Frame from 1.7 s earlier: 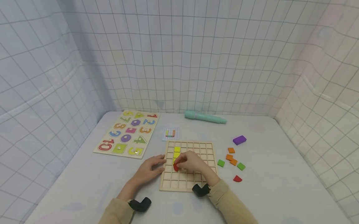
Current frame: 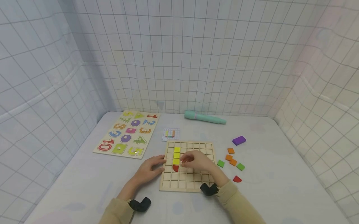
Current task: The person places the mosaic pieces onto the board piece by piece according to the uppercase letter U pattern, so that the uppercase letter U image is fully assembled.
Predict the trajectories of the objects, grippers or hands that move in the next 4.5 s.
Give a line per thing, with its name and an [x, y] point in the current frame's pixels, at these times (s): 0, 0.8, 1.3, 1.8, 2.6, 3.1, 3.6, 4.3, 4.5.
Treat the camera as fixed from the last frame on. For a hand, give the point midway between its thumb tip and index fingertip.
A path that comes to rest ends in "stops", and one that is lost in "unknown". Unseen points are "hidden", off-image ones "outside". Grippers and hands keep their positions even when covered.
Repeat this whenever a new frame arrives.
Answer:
right hand: [175, 162] [205, 151] [213, 153] [217, 156] [219, 158] [218, 161] [216, 163] [217, 162] [217, 160]

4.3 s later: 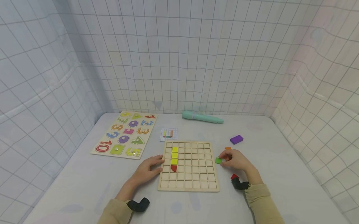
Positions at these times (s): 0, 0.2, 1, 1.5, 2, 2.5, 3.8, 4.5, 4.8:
green square tile: [218, 161] [219, 159] [196, 159] [184, 163] [181, 167] stops
right hand: [215, 161] [215, 159] [191, 159] [179, 163] [177, 166] [176, 167] [197, 153] [222, 151] [224, 154]

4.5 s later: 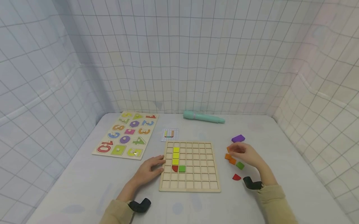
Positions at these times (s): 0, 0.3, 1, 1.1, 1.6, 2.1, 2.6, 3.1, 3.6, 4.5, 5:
green square tile: [240, 166] [240, 166] [240, 166] [240, 166] [240, 166] [240, 166] [239, 165] [239, 164] [240, 164] [232, 160] [209, 160]
right hand: [223, 151] [226, 154] [229, 156] [229, 156] [231, 158] [232, 160] [232, 161] [232, 162] [233, 163] [225, 159] [203, 159]

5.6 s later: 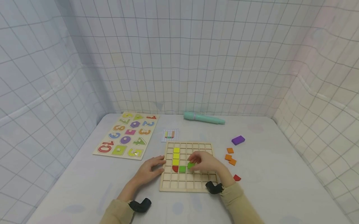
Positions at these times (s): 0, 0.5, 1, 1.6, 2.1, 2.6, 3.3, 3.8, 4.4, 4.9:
right hand: [184, 165] [183, 167] [183, 167] [185, 164] [192, 156] [209, 153] [220, 161] [223, 164] [225, 168] [226, 171]

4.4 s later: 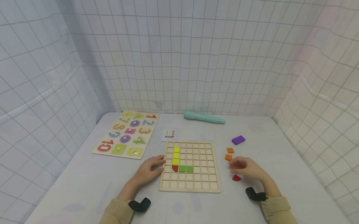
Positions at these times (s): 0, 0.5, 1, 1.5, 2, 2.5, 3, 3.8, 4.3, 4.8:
red quarter-circle tile: [237, 178] [237, 178] [236, 178] [234, 176] [233, 175] [233, 174] [228, 171] [202, 164] [197, 168] [196, 168]
right hand: [224, 168] [226, 171] [229, 176] [228, 175] [227, 174] [227, 174] [222, 171] [197, 163] [191, 166] [191, 167]

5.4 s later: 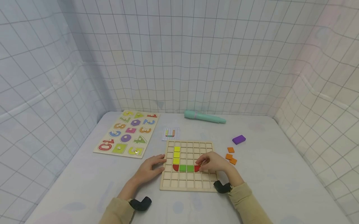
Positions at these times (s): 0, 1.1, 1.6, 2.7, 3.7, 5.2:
orange square tile: [231, 149] hidden hidden [231, 151] [230, 152] [224, 153]
right hand: [192, 166] [217, 149] [222, 150] [222, 153] [221, 154] [218, 152]

